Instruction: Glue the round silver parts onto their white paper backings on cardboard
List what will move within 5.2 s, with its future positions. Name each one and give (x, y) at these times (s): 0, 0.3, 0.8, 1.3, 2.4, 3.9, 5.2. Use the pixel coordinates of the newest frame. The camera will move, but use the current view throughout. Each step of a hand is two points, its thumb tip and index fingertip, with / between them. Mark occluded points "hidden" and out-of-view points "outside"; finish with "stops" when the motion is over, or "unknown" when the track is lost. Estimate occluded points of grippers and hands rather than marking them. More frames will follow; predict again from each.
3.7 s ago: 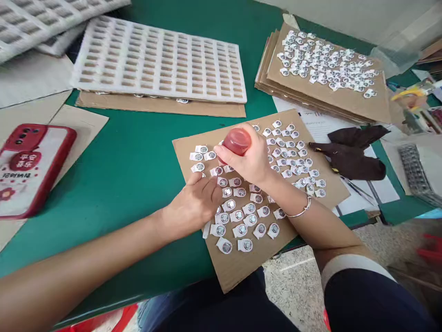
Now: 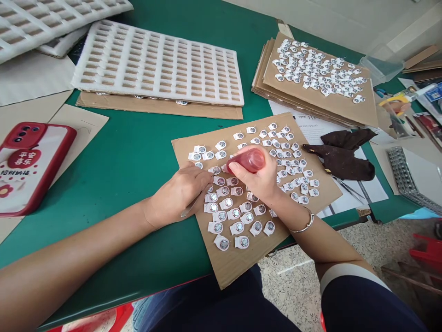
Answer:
red squeeze glue bottle: (247, 161) (248, 161) (247, 160) (246, 162) (243, 164) (292, 136) (280, 124)
metal tweezers: (197, 197) (196, 194) (195, 192) (190, 183) (191, 176) (160, 152) (219, 190)
left hand: (209, 186)/(216, 188) (209, 185)/(216, 186) (208, 185)/(215, 186) (206, 181)/(210, 180) (208, 176)/(211, 175) (193, 151)/(189, 148) (225, 180)/(230, 181)
right hand: (232, 165)/(240, 156) (234, 163)/(241, 156) (232, 163)/(241, 155) (231, 165)/(240, 157) (229, 168)/(237, 158) (315, 123)/(290, 124) (283, 109)/(278, 118)

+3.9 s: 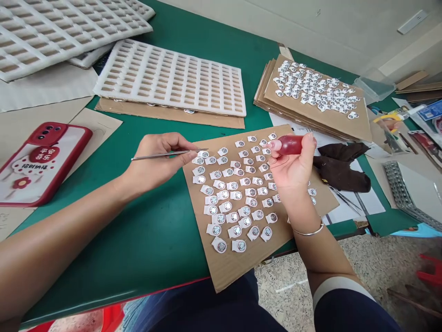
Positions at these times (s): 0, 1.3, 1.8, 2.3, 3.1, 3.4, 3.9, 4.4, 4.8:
red squeeze glue bottle: (289, 146) (278, 134) (258, 146) (249, 151) stops
metal tweezers: (169, 154) (220, 193) (228, 200) (227, 206) (227, 206) (227, 206) (227, 204) stops
left hand: (198, 155)/(194, 152) (226, 183)/(230, 185) (228, 186)/(227, 193) (230, 188)/(228, 192) (230, 187)/(228, 192) (228, 188)/(227, 192) (228, 187)/(228, 193) (226, 187)/(228, 192) (224, 186)/(227, 192)
right hand: (309, 135)/(287, 135) (280, 122)/(276, 129) (246, 142)/(254, 141) (234, 154)/(246, 147) stops

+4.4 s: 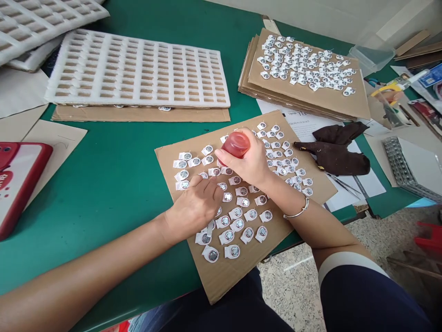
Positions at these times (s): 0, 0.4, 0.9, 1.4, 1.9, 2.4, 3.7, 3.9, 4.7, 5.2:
red squeeze glue bottle: (234, 147) (233, 148) (260, 144) (251, 162) (247, 163) (245, 164) (245, 167) stops
metal tweezers: (214, 208) (213, 208) (202, 193) (198, 194) (197, 195) (198, 196) (197, 192) (197, 193) (192, 185) (191, 183)
left hand: (211, 192)/(215, 197) (209, 191)/(214, 196) (214, 185)/(218, 190) (212, 186)/(216, 187) (212, 186)/(217, 188) (212, 187)/(218, 188) (210, 185)/(214, 189) (210, 186)/(214, 188) (209, 182)/(212, 182) (208, 181)/(213, 179)
right hand: (216, 153)/(229, 141) (215, 155)/(228, 143) (240, 149)/(253, 134) (237, 165)/(244, 156) (233, 167)/(241, 157) (231, 169)/(239, 158) (230, 173)/(238, 161) stops

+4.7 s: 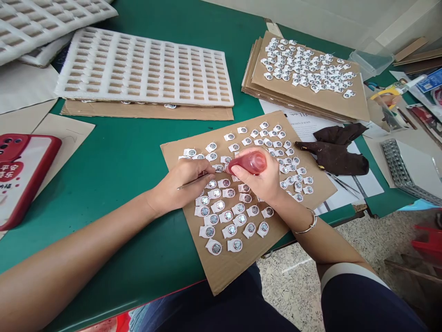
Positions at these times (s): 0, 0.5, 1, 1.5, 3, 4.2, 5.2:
red squeeze glue bottle: (248, 163) (246, 164) (245, 164) (251, 160) (253, 87) (205, 123) (188, 150)
metal tweezers: (198, 179) (196, 177) (194, 174) (198, 172) (144, 178) (175, 206) (184, 214)
left hand: (213, 177)/(217, 177) (213, 176)/(217, 174) (214, 174)/(215, 174) (213, 175)/(215, 176) (178, 173)/(174, 172) (180, 193)/(185, 191) (185, 193)/(185, 197)
right hand: (234, 169)/(241, 158) (232, 169)/(240, 157) (231, 170)/(238, 158) (239, 163)/(243, 154) (271, 47)/(248, 77) (191, 112)/(202, 109) (167, 160)/(183, 147)

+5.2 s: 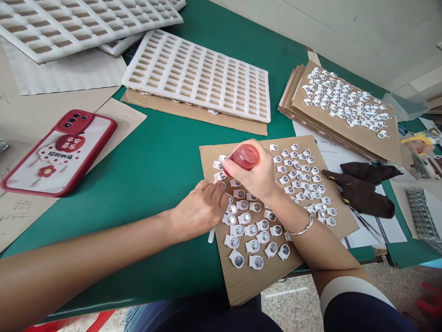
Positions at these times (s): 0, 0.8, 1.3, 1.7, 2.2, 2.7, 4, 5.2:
red squeeze glue bottle: (242, 158) (243, 157) (245, 155) (246, 153) (247, 154) (259, 149) (259, 166) (258, 171)
metal tweezers: (217, 217) (216, 217) (216, 217) (216, 216) (216, 216) (208, 205) (206, 206) (200, 191)
left hand: (221, 197)/(219, 200) (219, 197)/(217, 202) (219, 197)/(218, 201) (218, 197)/(219, 200) (217, 196)/(219, 199) (217, 193)/(219, 195) (217, 192)/(220, 197) (218, 185)/(222, 185)
right hand: (221, 163)/(235, 153) (222, 161)/(237, 152) (225, 159)/(239, 150) (226, 159)/(240, 148) (227, 158)/(242, 149) (237, 156)/(250, 142) (244, 170)/(251, 161) (242, 174)/(250, 165)

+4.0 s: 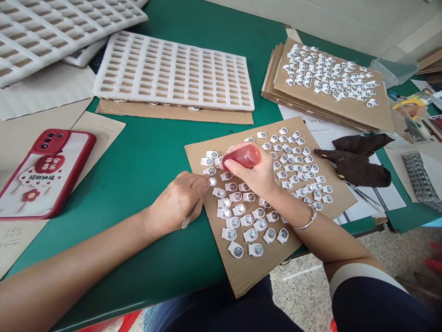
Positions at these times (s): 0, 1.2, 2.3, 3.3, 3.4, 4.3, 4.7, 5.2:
red squeeze glue bottle: (242, 157) (240, 162) (239, 164) (237, 166) (237, 166) (281, 127) (273, 119) (348, 62)
metal tweezers: (196, 205) (188, 191) (184, 187) (184, 186) (184, 186) (176, 178) (188, 171) (180, 165)
left hand: (205, 190)/(210, 194) (205, 183)/(210, 182) (205, 182)/(208, 178) (204, 182)/(208, 179) (205, 182)/(208, 179) (202, 171)/(202, 167) (206, 166)/(207, 162) (200, 164)/(202, 157)
right hand: (226, 163)/(233, 153) (225, 168)/(232, 158) (223, 170)/(229, 161) (222, 171)/(227, 161) (221, 172)/(227, 161) (297, 112)/(262, 117) (299, 89)/(256, 114) (380, 25)/(322, 67)

